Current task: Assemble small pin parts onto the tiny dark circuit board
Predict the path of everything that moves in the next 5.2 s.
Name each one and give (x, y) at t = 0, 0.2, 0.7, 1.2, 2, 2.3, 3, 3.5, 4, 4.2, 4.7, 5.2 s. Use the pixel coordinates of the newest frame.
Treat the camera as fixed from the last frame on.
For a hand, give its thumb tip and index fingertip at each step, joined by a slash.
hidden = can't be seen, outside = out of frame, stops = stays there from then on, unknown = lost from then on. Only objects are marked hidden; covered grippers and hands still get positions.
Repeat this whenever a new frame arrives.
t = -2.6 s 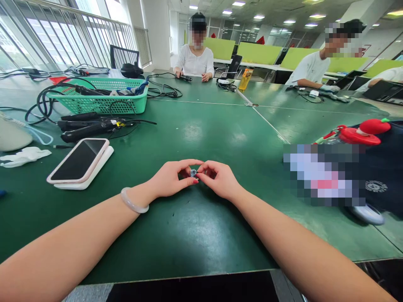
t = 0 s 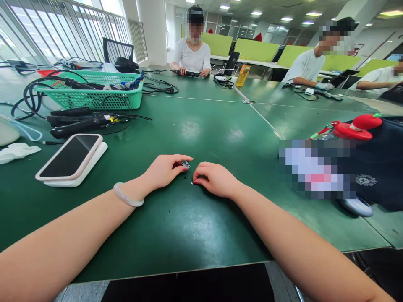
tiny dark circuit board: (186, 164) (187, 166) (187, 167) (187, 168) (187, 172) (187, 173) (181, 161) (183, 162) (184, 165) (185, 165) (187, 169) (186, 171)
left hand: (186, 167)/(192, 160) (187, 168)/(191, 163) (189, 171)/(191, 165) (189, 172)/(189, 166) (191, 180)/(188, 171) (192, 181)/(190, 172) (185, 165)/(182, 160) (186, 167)/(183, 161) (187, 169)/(185, 163) (188, 171)/(186, 165) (192, 176)/(188, 169) (192, 178)/(190, 170)
right hand: (195, 181)/(195, 183) (196, 179)/(196, 183) (195, 179)/(195, 182) (200, 172)/(199, 176) (195, 171)/(193, 173) (195, 172)/(191, 175) (192, 171)/(189, 170) (194, 171)/(193, 169) (195, 168)/(195, 171) (196, 168)/(196, 171) (195, 166)/(193, 170) (193, 169)/(190, 172)

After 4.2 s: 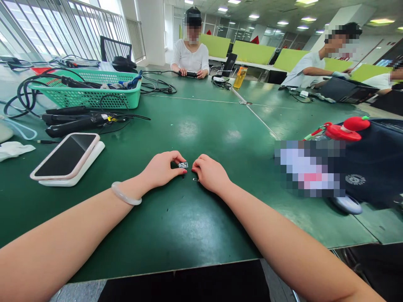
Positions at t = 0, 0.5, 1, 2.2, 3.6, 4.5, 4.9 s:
right hand: (194, 167)/(194, 171) (193, 166)/(191, 170) (191, 168)/(188, 172) (188, 175)/(187, 172) (192, 166)/(192, 168) (198, 183)/(198, 182) (198, 177)/(198, 180)

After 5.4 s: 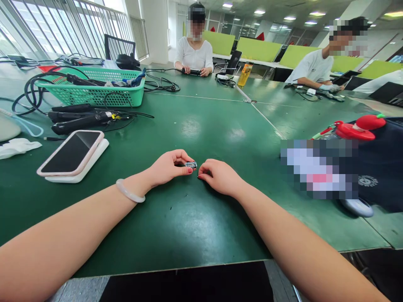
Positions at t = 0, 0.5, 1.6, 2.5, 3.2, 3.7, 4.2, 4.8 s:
left hand: (194, 171)/(192, 164) (194, 173)/(191, 165) (196, 177)/(192, 169) (195, 170)/(192, 163) (150, 152)/(155, 149) (132, 150)/(132, 147) (149, 141)/(148, 140) (190, 160)/(192, 157)
right hand: (201, 175)/(201, 178) (200, 184)/(203, 184) (199, 167)/(197, 171) (196, 166)/(196, 164) (195, 162)/(197, 169) (201, 152)/(201, 159) (199, 159)/(198, 163) (188, 176)/(189, 168)

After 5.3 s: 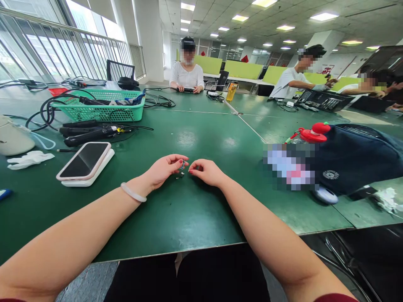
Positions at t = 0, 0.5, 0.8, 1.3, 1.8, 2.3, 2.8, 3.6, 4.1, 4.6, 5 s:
left hand: (187, 162)/(188, 161) (185, 163)/(187, 162) (186, 169)/(188, 160) (185, 171)/(189, 161) (184, 170)/(188, 161) (180, 168)/(182, 158) (181, 167)/(182, 160) (186, 170)/(189, 162) (188, 170)/(189, 159) (187, 171)/(190, 161) (185, 171)/(190, 164)
right hand: (191, 172)/(190, 173) (191, 174)/(189, 175) (191, 171)/(190, 173) (192, 169)/(191, 166) (193, 172)/(188, 170) (182, 173)/(179, 170) (186, 173)/(184, 174) (192, 167)/(189, 167) (190, 163)/(186, 163) (189, 165)/(187, 166) (191, 172)/(188, 172)

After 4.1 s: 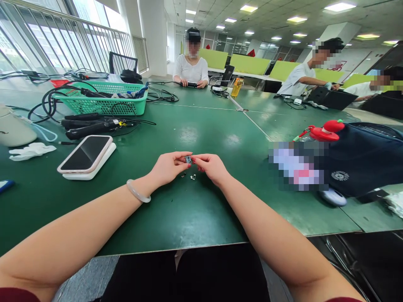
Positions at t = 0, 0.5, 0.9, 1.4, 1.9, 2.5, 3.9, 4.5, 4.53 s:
tiny dark circuit board: (188, 159) (188, 160) (186, 162) (182, 161) (183, 161) (186, 167) (180, 162) (185, 166) (185, 165)
left hand: (191, 166)/(192, 155) (190, 167)/(192, 157) (187, 167)/(192, 159) (185, 165)/(187, 161) (186, 165)/(186, 160) (188, 173)/(185, 166) (182, 166)/(179, 161) (189, 171)/(183, 165) (189, 171)/(184, 165)
right hand: (193, 159)/(188, 159) (192, 161)/(189, 162) (193, 169)/(190, 168) (195, 178)/(193, 178) (190, 176)/(192, 177) (190, 164)/(189, 167) (185, 172)/(185, 174) (189, 164)/(188, 167) (189, 164)/(188, 167)

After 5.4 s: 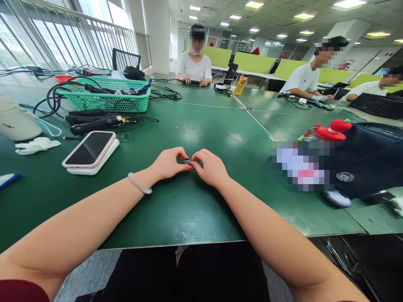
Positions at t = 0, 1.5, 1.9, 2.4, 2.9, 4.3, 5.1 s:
tiny dark circuit board: (188, 162) (189, 165) (189, 165) (190, 163) (182, 156) (187, 156) (190, 161)
left hand: (192, 168)/(186, 162) (193, 171)/(189, 164) (193, 171)/(190, 164) (193, 169)/(192, 163) (184, 160)/(179, 155) (191, 163)/(185, 157) (192, 168)/(189, 161)
right hand: (191, 162)/(192, 163) (192, 166)/(193, 167) (192, 167)/(193, 167) (193, 165)/(194, 165) (190, 172)/(188, 170) (194, 157)/(190, 159) (197, 173)/(202, 174)

